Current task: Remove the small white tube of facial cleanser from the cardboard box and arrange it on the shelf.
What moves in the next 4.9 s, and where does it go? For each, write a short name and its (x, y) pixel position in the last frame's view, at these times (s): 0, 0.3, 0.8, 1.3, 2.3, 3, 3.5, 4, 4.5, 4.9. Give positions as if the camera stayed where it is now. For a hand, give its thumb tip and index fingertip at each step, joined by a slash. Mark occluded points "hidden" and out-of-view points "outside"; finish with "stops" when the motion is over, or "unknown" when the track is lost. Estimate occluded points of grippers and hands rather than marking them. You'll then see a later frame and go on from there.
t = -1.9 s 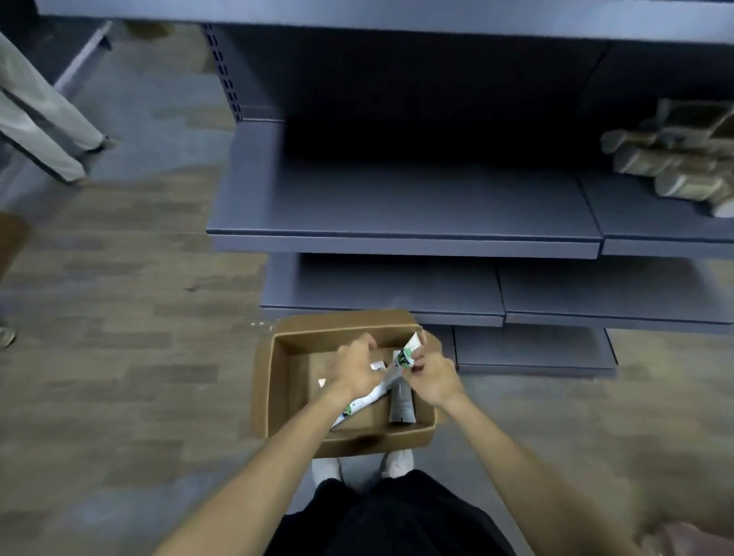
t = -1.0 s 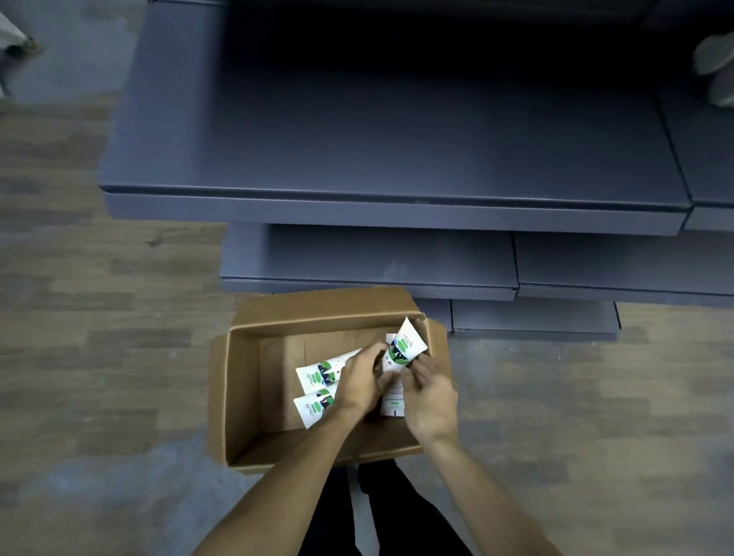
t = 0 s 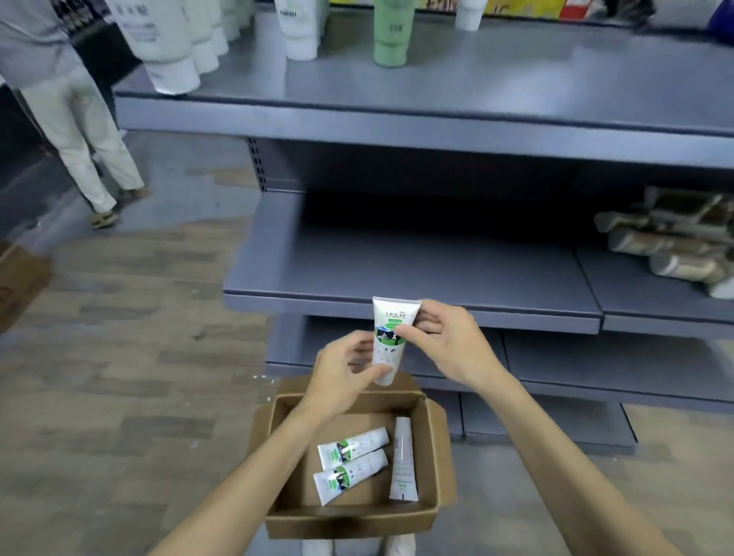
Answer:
small white cleanser tube with green cow label: (391, 338) (407, 265) (520, 20) (513, 2) outside outside outside outside outside outside
left hand: (389, 369)/(386, 339) (406, 300)/(406, 267) (530, 73)/(517, 24) (524, 44)/(519, 10) outside outside outside outside outside (533, 66)/(519, 17)
right hand: (396, 328)/(394, 312) (420, 257)/(424, 231) outside outside outside outside outside outside outside outside

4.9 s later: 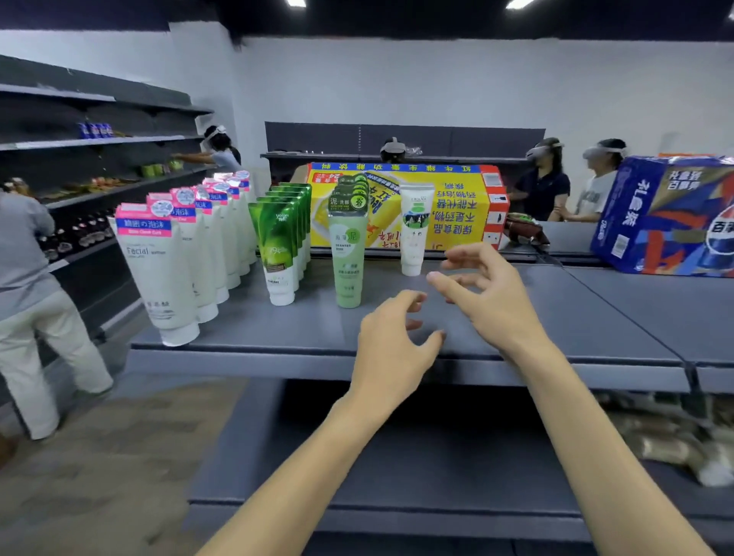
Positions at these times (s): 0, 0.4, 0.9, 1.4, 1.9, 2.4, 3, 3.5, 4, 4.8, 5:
small white cleanser tube with green cow label: hidden outside outside outside outside outside outside (379, 473) (446, 305) (430, 250) (427, 246)
left hand: (442, 329)/(427, 296) (426, 474)/(412, 432) outside outside outside outside outside (375, 461)/(373, 442) (444, 293)/(432, 282) (430, 237)/(423, 238) (429, 233)/(422, 234)
right hand: (431, 277)/(446, 259) (432, 422)/(447, 399) outside outside outside outside outside (379, 512)/(388, 487) (436, 343)/(449, 324) (424, 276)/(435, 271) (421, 270)/(433, 265)

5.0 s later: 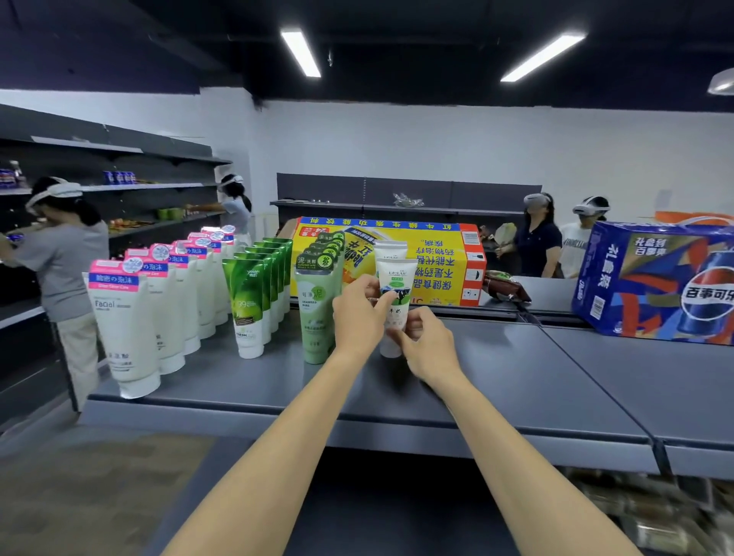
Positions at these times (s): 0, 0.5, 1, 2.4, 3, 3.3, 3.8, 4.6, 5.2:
small white cleanser tube with green cow label: (395, 304) (394, 297) (391, 293) (391, 289) (388, 283) stops
left hand: (394, 292)/(388, 292) (394, 285)/(390, 286) (389, 282)/(386, 281) (398, 280)/(383, 269) (383, 310)/(370, 291) (350, 368)/(339, 340) (292, 548)/(289, 507) outside outside
right hand: (388, 327)/(400, 323) (386, 320)/(399, 318) (388, 315)/(400, 314) (392, 320)/(408, 307) (371, 337)/(397, 322) (358, 403)/(380, 370) outside/(341, 541) outside outside

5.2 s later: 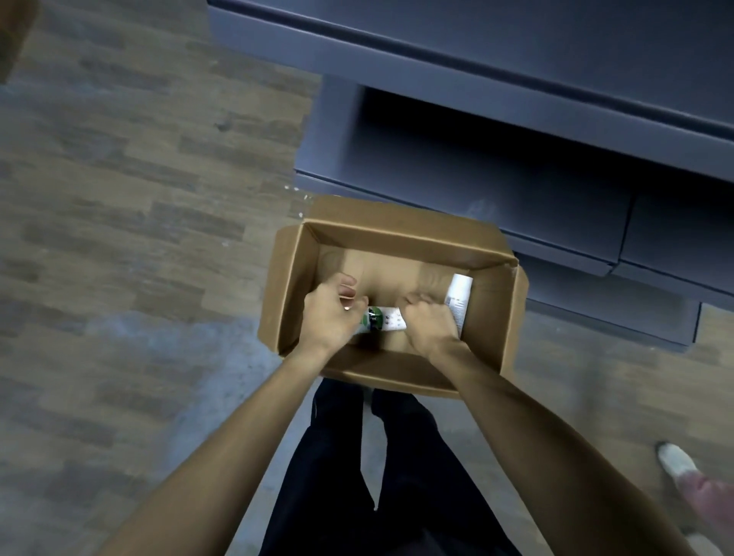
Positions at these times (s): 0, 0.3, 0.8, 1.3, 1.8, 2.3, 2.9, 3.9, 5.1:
small white cleanser tube with green cow label: (380, 320) (390, 291) (422, 285) (509, 228) hidden hidden hidden hidden hidden
left hand: (363, 299)/(354, 286) (369, 288)/(347, 272) (415, 267)/(418, 256) (499, 200)/(504, 168) unknown
right hand: (417, 324)/(403, 303) (402, 323)/(409, 302) (412, 319)/(430, 288) (475, 275)/(493, 242) outside unknown

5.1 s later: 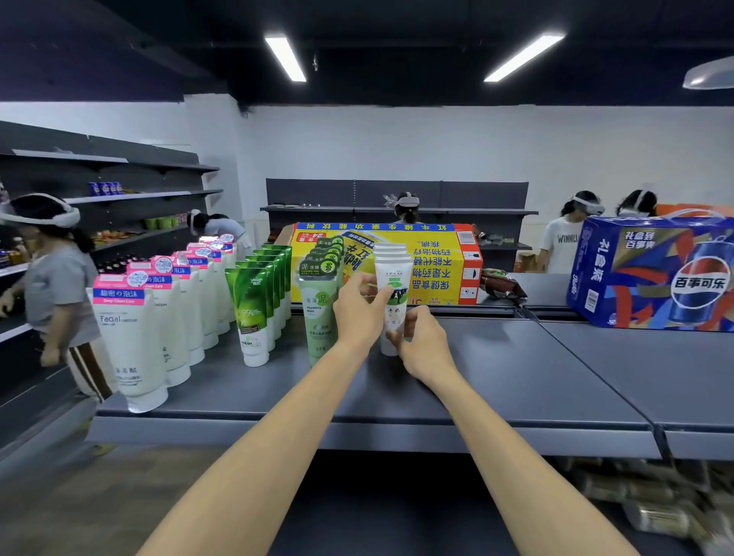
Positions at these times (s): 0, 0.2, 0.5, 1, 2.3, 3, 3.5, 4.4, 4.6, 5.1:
left hand: (389, 286)/(381, 284) (390, 289)/(381, 285) (396, 287)/(381, 276) (398, 402)/(388, 369) outside outside outside outside outside outside
right hand: (389, 329)/(402, 322) (388, 329)/(402, 322) (389, 337)/(407, 326) (360, 503)/(381, 469) outside outside outside outside outside outside

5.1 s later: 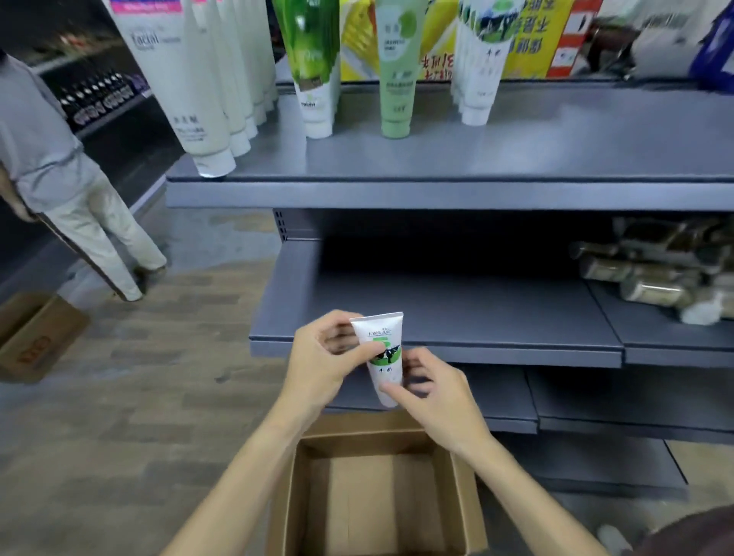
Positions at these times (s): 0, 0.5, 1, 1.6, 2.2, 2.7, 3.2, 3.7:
small white cleanser tube with green cow label: (383, 357) (463, 188) (534, 43) (513, 53) (504, 48) (501, 45) (501, 43) (521, 11)
left hand: (383, 351)/(371, 329) (455, 189)/(449, 154) (528, 43)/(522, 8) (506, 43)/(502, 19) (495, 39)/(493, 15) (489, 39)/(490, 14) (489, 41)/(481, 20) (483, 87)/(475, 33)
right hand: (382, 383)/(390, 362) (445, 239)/(458, 213) (506, 98)/(536, 76) (494, 98)/(515, 86) (486, 91)/(506, 84) (484, 89)/(503, 83) (483, 91)/(502, 80) (511, 119)/(531, 81)

